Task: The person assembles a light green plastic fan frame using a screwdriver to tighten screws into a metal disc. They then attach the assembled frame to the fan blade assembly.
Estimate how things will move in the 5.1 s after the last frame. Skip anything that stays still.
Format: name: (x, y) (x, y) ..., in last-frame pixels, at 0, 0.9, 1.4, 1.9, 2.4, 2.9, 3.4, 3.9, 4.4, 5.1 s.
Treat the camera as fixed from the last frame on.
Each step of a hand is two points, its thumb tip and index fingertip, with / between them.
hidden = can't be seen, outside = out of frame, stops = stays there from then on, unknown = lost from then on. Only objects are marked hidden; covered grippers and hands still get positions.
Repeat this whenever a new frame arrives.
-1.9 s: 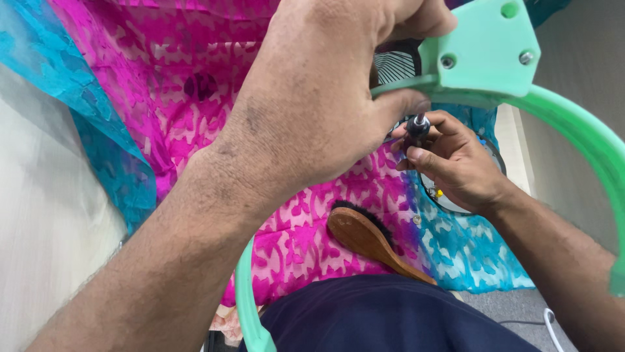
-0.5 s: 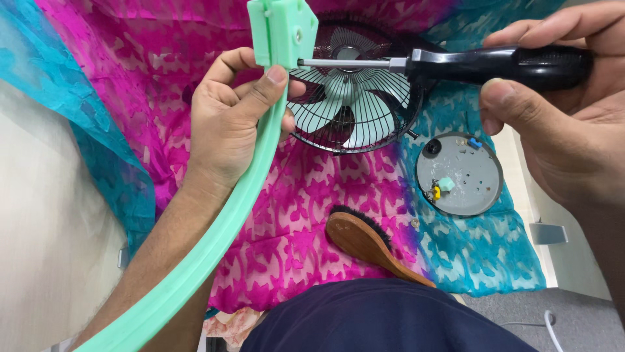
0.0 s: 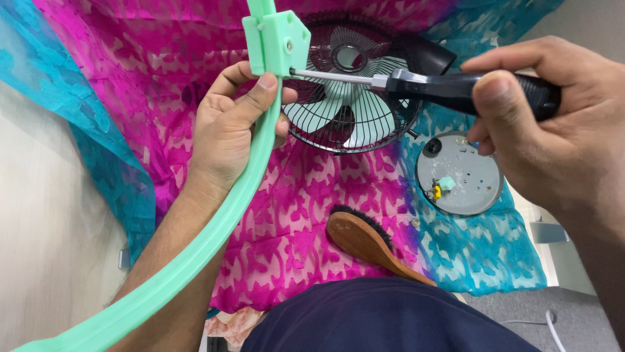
light green curved plastic fan frame: (273, 59) (277, 84) (288, 99) (276, 94) (277, 80) (289, 77) (297, 93) (300, 98) (309, 113) (305, 104)
black-handled screwdriver: (435, 88) (404, 119) (412, 125) (400, 126) (392, 143) (391, 162) (382, 167) (391, 171) stops
left hand: (267, 79)/(265, 67) (273, 105)/(265, 94) (284, 121)/(274, 109) (272, 113)/(266, 102) (267, 103)/(258, 88) (277, 99)/(268, 84) (287, 116)/(280, 102) (292, 124)/(287, 90) (300, 134)/(305, 110) (318, 133)/(301, 104)
right hand: (468, 101)/(482, 71) (440, 129)/(446, 131) (456, 116)/(462, 151) (436, 151)/(443, 129) (414, 174)/(432, 149) (431, 153)/(402, 179) (392, 172)/(390, 193) (388, 187)/(395, 186) (387, 190)/(397, 183) (389, 191)/(405, 191)

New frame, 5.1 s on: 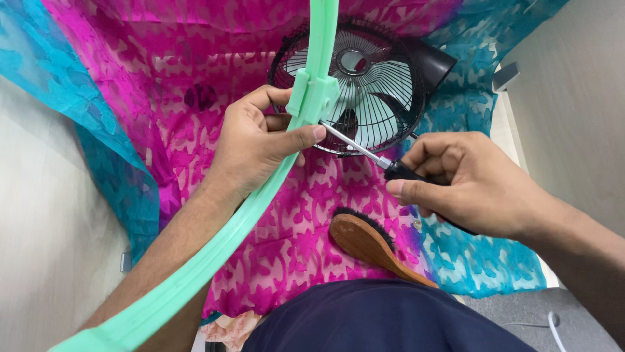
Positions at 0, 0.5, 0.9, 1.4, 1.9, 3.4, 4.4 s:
light green curved plastic fan frame: (311, 100) (318, 117) (324, 116) (282, 126) (326, 151) (369, 183) (257, 156)
black-handled screwdriver: (397, 172) (400, 175) (408, 196) (411, 221) (419, 218) hidden (410, 212)
left hand: (323, 129)/(306, 99) (328, 143)/(315, 115) (333, 146)/(319, 118) (294, 142)/(282, 129) (333, 165)/(325, 165) (279, 140)/(273, 122) (215, 79)/(214, 62)
right hand: (395, 187)/(411, 187) (395, 177)/(400, 183) (397, 166)/(410, 211) (403, 230)/(419, 217) (416, 202)/(429, 182) (369, 221)/(363, 176) (413, 89)/(390, 106)

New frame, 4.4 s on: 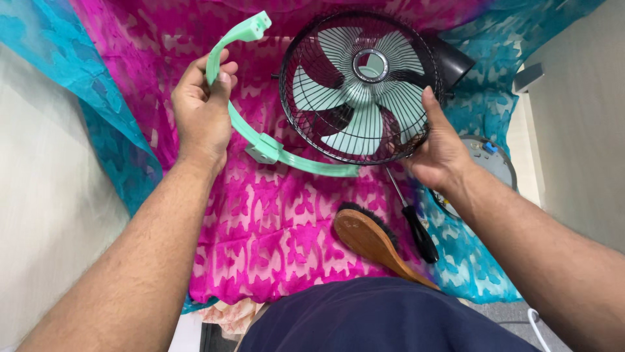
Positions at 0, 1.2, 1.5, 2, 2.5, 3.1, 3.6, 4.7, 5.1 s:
light green curved plastic fan frame: (264, 150) (291, 155) (289, 165) (293, 165) (291, 164) (286, 165) (282, 180) (317, 133) (359, 93)
round grey metal disc: (483, 171) (483, 171) (483, 171) (483, 171) (489, 154) (500, 136) (555, 119) (388, 128) (411, 98)
small light green knob: hidden hidden hidden (488, 177) (501, 155) hidden hidden (510, 123) (510, 123)
bunch of small screws and coloured fittings: (455, 191) (455, 191) (455, 191) (455, 191) (479, 162) (490, 150) (503, 134) stops
left hand: (226, 70)/(226, 52) (300, 171)/(278, 145) (298, 180)/(271, 158) (301, 183)/(284, 156) (301, 181)/(283, 155) (298, 177)/(280, 157) (294, 192)/(276, 171) (322, 140)/(316, 123) (372, 100)/(357, 95)
right hand: (427, 89)/(401, 105) (450, 197)/(461, 184) (451, 200)/(462, 189) (458, 206)/(473, 196) (482, 190)/(486, 189) (548, 135)/(537, 140) (594, 130)/(572, 136) (430, 146)/(406, 144) (439, 121)/(422, 111)

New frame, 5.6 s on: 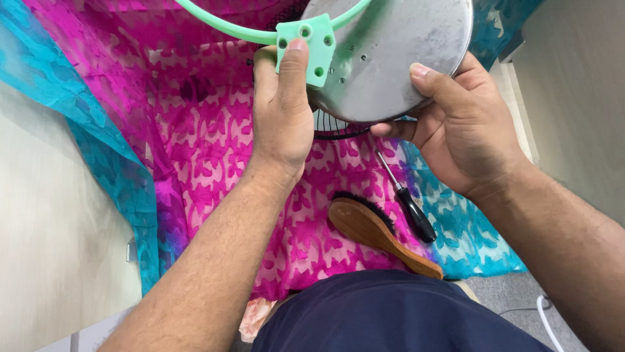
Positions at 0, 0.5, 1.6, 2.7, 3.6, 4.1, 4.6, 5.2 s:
light green curved plastic fan frame: (305, 41) (310, 49) (326, 33) (371, 40) (391, 20) hidden hidden outside
round grey metal disc: (391, 49) (399, 37) (378, 67) (367, 97) (353, 92) (453, 62) (459, 89) (476, 108)
left hand: (295, 44)/(298, 34) (331, 58)/(292, 36) (347, 65)/(312, 37) (355, 68)/(315, 23) (368, 83)/(352, 5) outside/(345, 9) (389, 11)/(393, 10) (400, 30)/(406, 28)
right hand: (418, 68)/(411, 45) (395, 87)/(400, 38) (406, 75)/(394, 52) (381, 45)/(376, 13) (419, 14)/(382, 11) (504, 6)/(437, 29) (532, 23)/(453, 42) outside/(506, 38)

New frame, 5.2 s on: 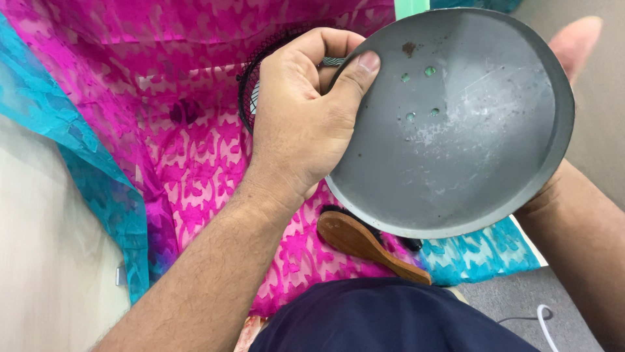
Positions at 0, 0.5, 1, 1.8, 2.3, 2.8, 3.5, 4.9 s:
light green curved plastic fan frame: (411, 8) (388, 35) (313, 85) (244, 139) (212, 175) (212, 159) (216, 162) (204, 159)
round grey metal disc: (449, 122) (430, 166) (373, 212) (333, 251) (311, 262) (308, 253) (303, 245) (294, 230)
left hand: (373, 55)/(378, 53) (389, 109)/(395, 84) (363, 183)/(367, 147) (300, 224)/(302, 174) (263, 236)/(261, 175) (259, 228)/(261, 193) (257, 222)/(257, 194) (250, 210)/(248, 182)
right hand: (571, 46)/(472, 59) (533, 99)/(441, 116) (436, 143)/(377, 164) (355, 165)/(332, 200) (329, 178)/(288, 199) (370, 149)/(367, 159) (424, 152)/(427, 142) (435, 120)/(439, 119)

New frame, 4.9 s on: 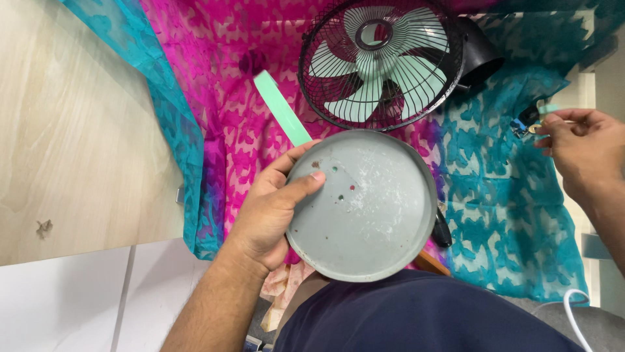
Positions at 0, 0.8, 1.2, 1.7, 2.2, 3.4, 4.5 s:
light green curved plastic fan frame: (286, 115) (221, 33) (212, 40) (219, 35) (226, 31) (242, 22) (245, 22)
round grey metal disc: (360, 205) (329, 99) (323, 93) (324, 94) (326, 95) (340, 95) (340, 92)
small metal screw: hidden (339, 43) (342, 16) (342, 17) (347, 20) (365, 17) (369, 17)
left hand: (322, 176)/(322, 147) (267, 75)/(267, 37) (273, 91)/(276, 45) (282, 87)/(277, 47) (287, 89)/(284, 54) (287, 86)/(287, 26) (301, 86)/(302, 50)
right hand: (547, 114)/(553, 113) (342, 55)/(353, 41) (351, 35)/(364, 23) (346, 34)/(359, 27) (351, 38)/(359, 24) (356, 28)/(379, 21) (365, 30)/(386, 21)

